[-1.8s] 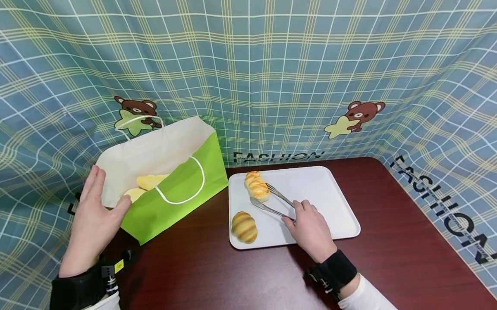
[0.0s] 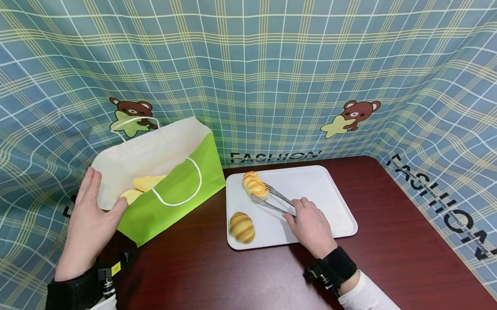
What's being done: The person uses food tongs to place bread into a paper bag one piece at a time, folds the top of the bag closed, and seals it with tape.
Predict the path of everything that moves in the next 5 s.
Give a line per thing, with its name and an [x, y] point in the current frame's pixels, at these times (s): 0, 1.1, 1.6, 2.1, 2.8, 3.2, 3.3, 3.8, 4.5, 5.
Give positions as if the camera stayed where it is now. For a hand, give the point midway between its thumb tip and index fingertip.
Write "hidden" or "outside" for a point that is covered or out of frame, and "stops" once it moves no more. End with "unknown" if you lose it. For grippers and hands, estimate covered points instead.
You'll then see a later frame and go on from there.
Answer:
metal food tongs: [282, 205] [285, 197] [285, 193] [283, 179] [239, 128] [210, 133] [208, 134] [201, 139] stops
oblong orange-glazed bread: [255, 185] [257, 176] [256, 170] [252, 154] [199, 111] [169, 128] [168, 132] [174, 140] [179, 144] [180, 144]
right hand: [289, 210] [292, 204] [293, 200] [292, 184] [255, 134] [225, 133] [221, 134] [214, 139] [216, 143] [216, 145]

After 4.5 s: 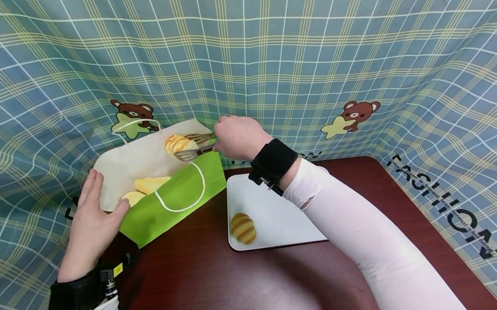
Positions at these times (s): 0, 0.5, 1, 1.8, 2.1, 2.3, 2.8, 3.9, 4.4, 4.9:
metal food tongs: [204, 144] [204, 144] [204, 144] [221, 141] [253, 155] [263, 184] [270, 228] [268, 231] [269, 228] [274, 204]
oblong orange-glazed bread: [180, 146] [181, 146] [183, 158] [174, 168] stops
round striped bread roll: [243, 228] [243, 228] [243, 228] [243, 228] [243, 228] [243, 228] [243, 228] [243, 227] [245, 225] [249, 199]
right hand: [217, 145] [218, 146] [217, 147] [236, 142] [265, 160] [276, 189] [282, 231] [279, 235] [280, 232] [287, 210]

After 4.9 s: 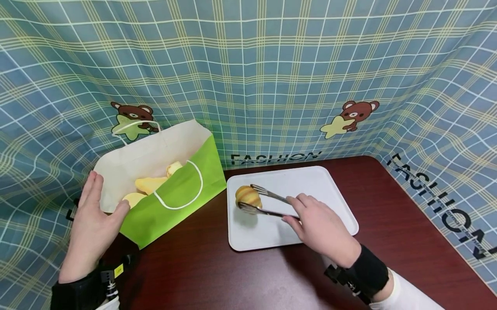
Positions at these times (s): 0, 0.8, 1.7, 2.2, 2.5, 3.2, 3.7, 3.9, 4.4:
metal food tongs: [273, 204] [246, 140] [200, 134] [201, 138] [203, 134] [300, 138] [358, 177] [362, 181] [362, 185]
round striped bread roll: [248, 199] [218, 133] [180, 136] [186, 154] [186, 154] [186, 154] [186, 154] hidden hidden
right hand: [286, 210] [261, 148] [211, 137] [214, 141] [218, 139] [313, 146] [365, 180] [371, 186] [372, 191]

